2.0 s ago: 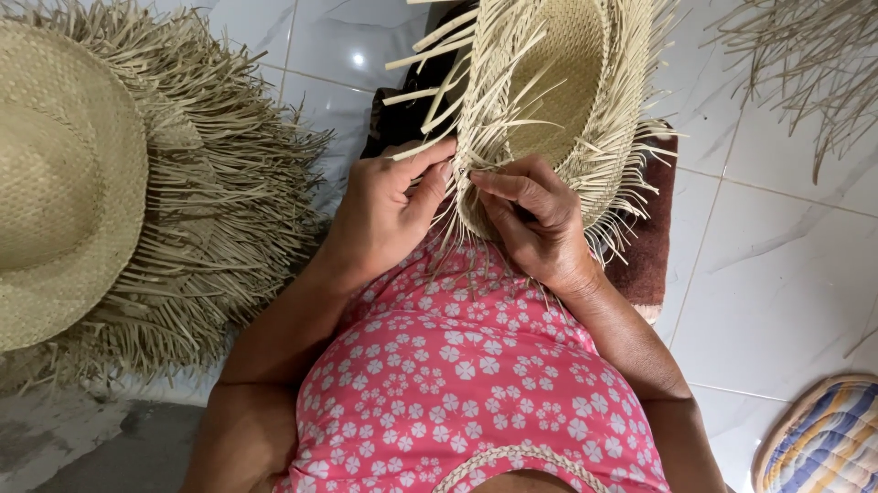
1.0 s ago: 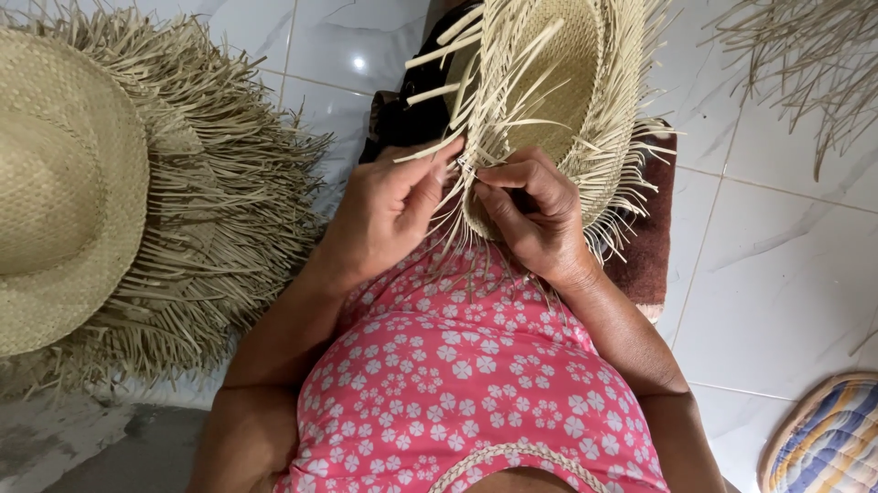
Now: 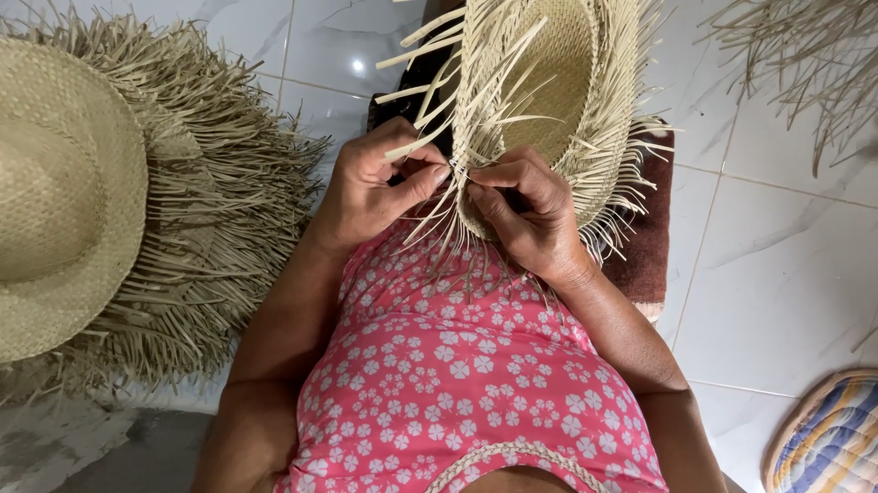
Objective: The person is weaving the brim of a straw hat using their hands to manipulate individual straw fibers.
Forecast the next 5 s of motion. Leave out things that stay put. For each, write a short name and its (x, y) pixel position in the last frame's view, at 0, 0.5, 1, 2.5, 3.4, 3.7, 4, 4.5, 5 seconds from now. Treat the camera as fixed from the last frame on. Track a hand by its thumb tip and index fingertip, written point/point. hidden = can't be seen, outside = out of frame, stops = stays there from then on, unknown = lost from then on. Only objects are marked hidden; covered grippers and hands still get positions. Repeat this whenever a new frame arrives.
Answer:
left hand: (443, 174)/(445, 164) (442, 169)/(442, 155) (460, 168)/(446, 157) (449, 158)/(449, 171) (445, 164)/(440, 168) (430, 141)/(419, 163) (417, 128)/(417, 162) (434, 144)/(432, 169) (434, 157)/(423, 129)
right hand: (469, 189)/(468, 177) (466, 190)/(467, 177) (467, 189)/(463, 172) (512, 207)/(477, 181) (507, 207)/(475, 185) (504, 210)/(472, 186) (505, 209)/(473, 184) (507, 206)/(479, 178) (496, 196)/(477, 180)

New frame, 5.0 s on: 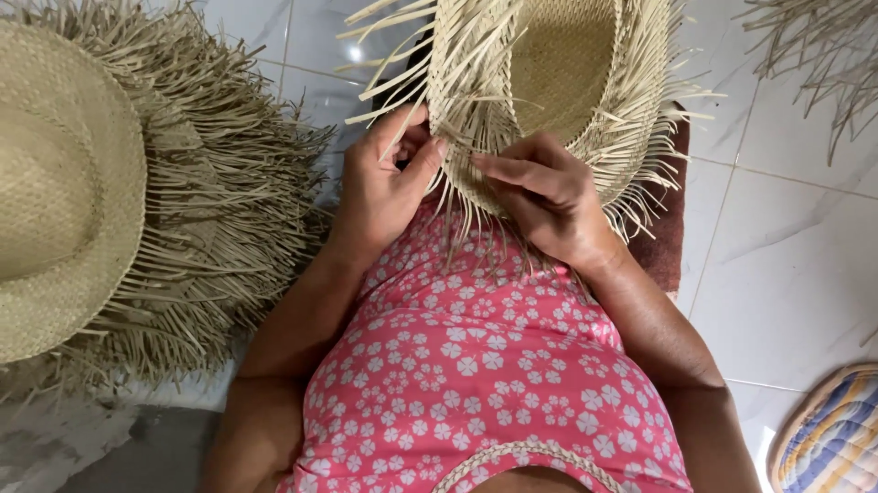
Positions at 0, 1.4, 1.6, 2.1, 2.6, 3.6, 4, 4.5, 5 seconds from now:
unfinished straw hat with loose fibers: (550, 78) (560, 76) (564, 75) (563, 75) (564, 79) (565, 67) (563, 68) (559, 70) (555, 70)
left hand: (440, 141)/(429, 113) (446, 167)/(453, 141) (447, 164)/(462, 140) (448, 169)/(464, 149) (449, 166)/(469, 140) (441, 149)/(457, 132) (449, 177)/(457, 170) (445, 162)/(445, 153) (446, 158)/(443, 149)
right hand: (505, 181)/(485, 164) (491, 179)/(480, 167) (492, 179)/(479, 167) (494, 176)/(485, 169) (495, 175)/(489, 171) (491, 165)/(488, 152) (489, 167)/(485, 156) (486, 170)/(486, 159) (483, 171)/(482, 160)

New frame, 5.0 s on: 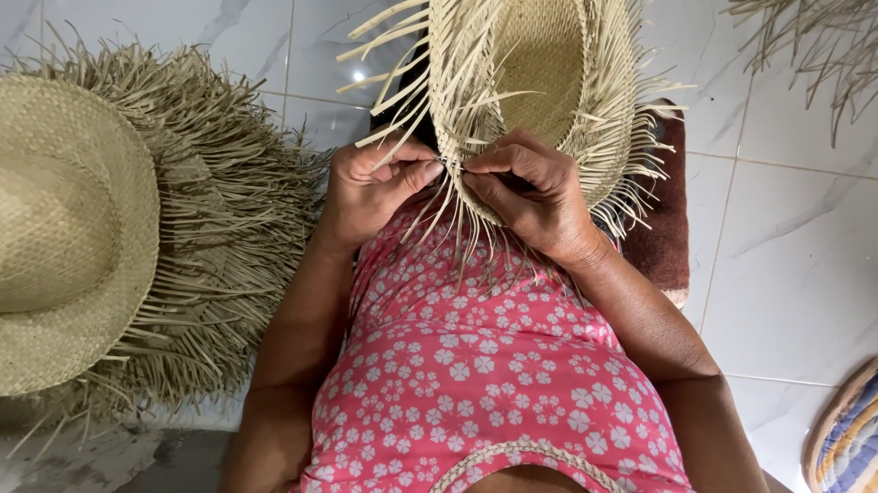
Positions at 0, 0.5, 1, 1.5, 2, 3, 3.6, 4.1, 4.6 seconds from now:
left hand: (434, 171)/(431, 162) (446, 163)/(422, 128) (429, 174)/(432, 175) (453, 170)/(457, 174) (442, 159)/(443, 165) (439, 126)/(431, 146) (440, 172)/(435, 141) (448, 157)/(442, 137) (448, 149)/(444, 138)
right hand: (469, 180)/(466, 169) (467, 182)/(461, 171) (474, 176)/(460, 164) (489, 179)/(462, 164) (530, 198)/(496, 168) (528, 195)/(504, 167) (492, 191)/(473, 174) (488, 179)/(464, 162) (489, 180)/(469, 163)

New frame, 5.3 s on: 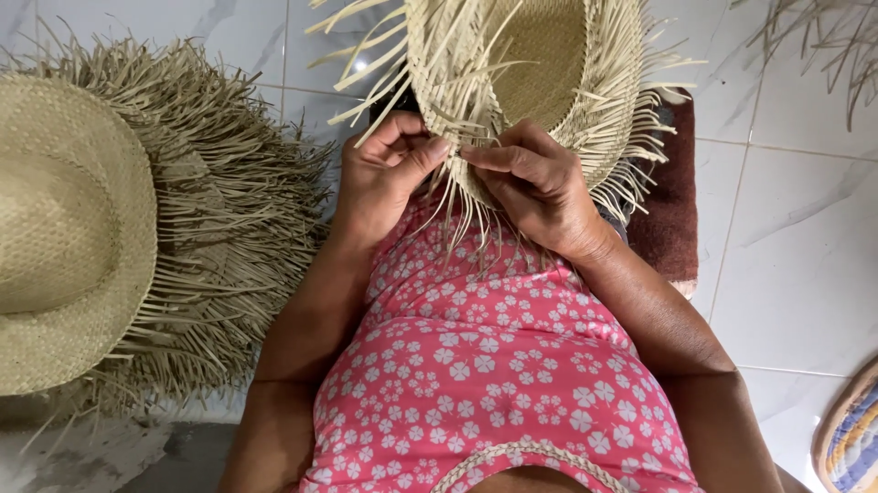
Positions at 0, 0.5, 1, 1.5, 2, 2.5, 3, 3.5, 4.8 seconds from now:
unfinished straw hat with loose fibers: (527, 71) (530, 72) (536, 70) (541, 58) (540, 64) (552, 57) (551, 57) (547, 59) (538, 63)
left hand: (444, 143)/(438, 133) (440, 155)/(447, 147) (447, 161)/(451, 154) (447, 152)/(461, 137) (445, 150)/(462, 137) (451, 183)/(459, 193) (442, 138)/(464, 131) (451, 171)/(455, 166) (450, 147)/(438, 117)
right hand: (484, 169)/(467, 156) (485, 174)/(470, 161) (488, 174)/(473, 169) (490, 160)/(484, 153) (493, 157)/(484, 151) (491, 154)/(494, 143) (485, 155)/(487, 146) (485, 159)/(486, 151) (474, 162)/(469, 148)

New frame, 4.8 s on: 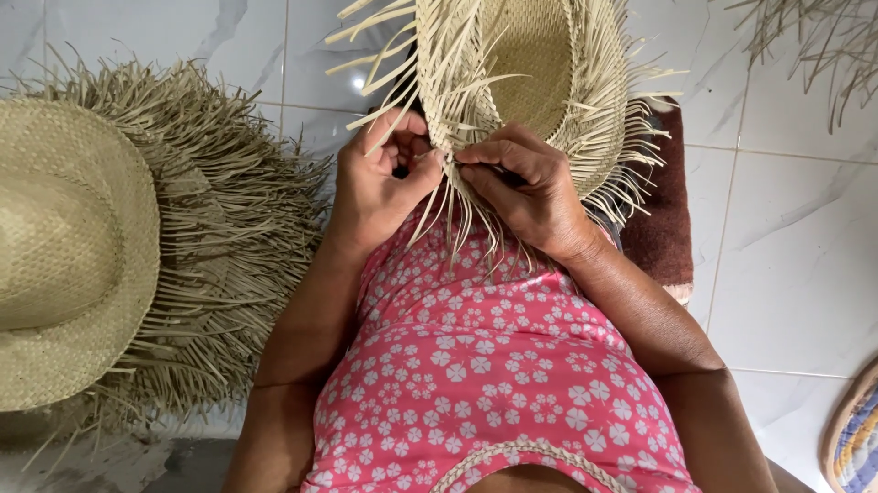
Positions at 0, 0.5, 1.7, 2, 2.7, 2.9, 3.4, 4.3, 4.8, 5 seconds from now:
left hand: (441, 157)/(429, 129) (455, 164)/(451, 169) (430, 155)/(432, 155) (427, 131)/(417, 142) (437, 151)/(434, 140) (432, 152)/(436, 143) (444, 150)/(441, 145) (431, 164)/(444, 158) (435, 160)/(446, 150) (437, 160)/(445, 149)
right hand: (465, 170)/(460, 157) (464, 166)/(455, 153) (511, 183)/(476, 161) (510, 184)/(473, 163) (508, 176)/(485, 157) (488, 175)/(467, 165) (483, 175)/(463, 166) (481, 179)/(462, 170) (487, 185)/(462, 170) (488, 184)/(465, 169)

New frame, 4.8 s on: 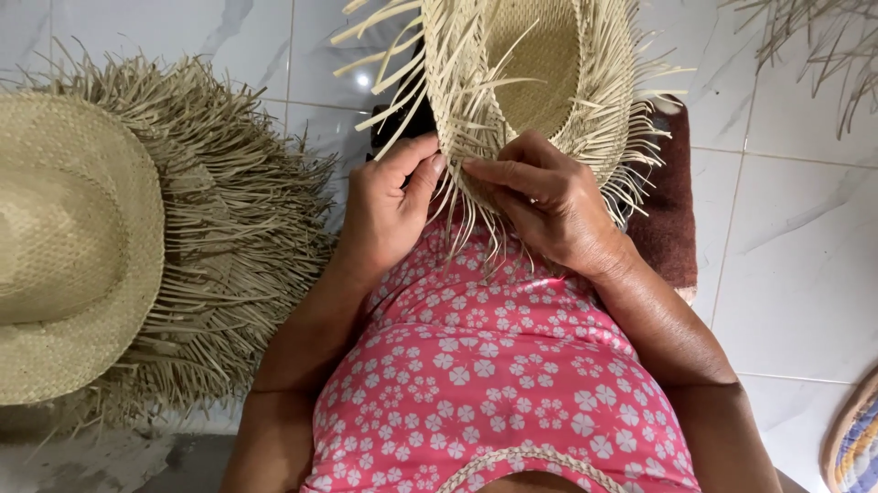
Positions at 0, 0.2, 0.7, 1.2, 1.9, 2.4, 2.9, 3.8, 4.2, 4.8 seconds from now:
unfinished straw hat with loose fibers: (527, 78) (530, 69) (526, 63) (530, 69) (528, 59) (530, 46) (529, 32) stops
left hand: (439, 159)/(450, 149) (440, 158)/(449, 148) (438, 154)/(456, 134) (447, 149)/(464, 140) (455, 180)/(443, 198) (421, 155)/(445, 144) (424, 156)/(431, 146) (423, 149)/(424, 145) stops
right hand: (491, 184)/(466, 168) (492, 183)/(469, 168) (489, 168)/(475, 159) (486, 169)/(482, 155) (466, 159)/(466, 150) (468, 156)/(463, 148) (477, 158)/(474, 147) (465, 165)/(462, 152) stops

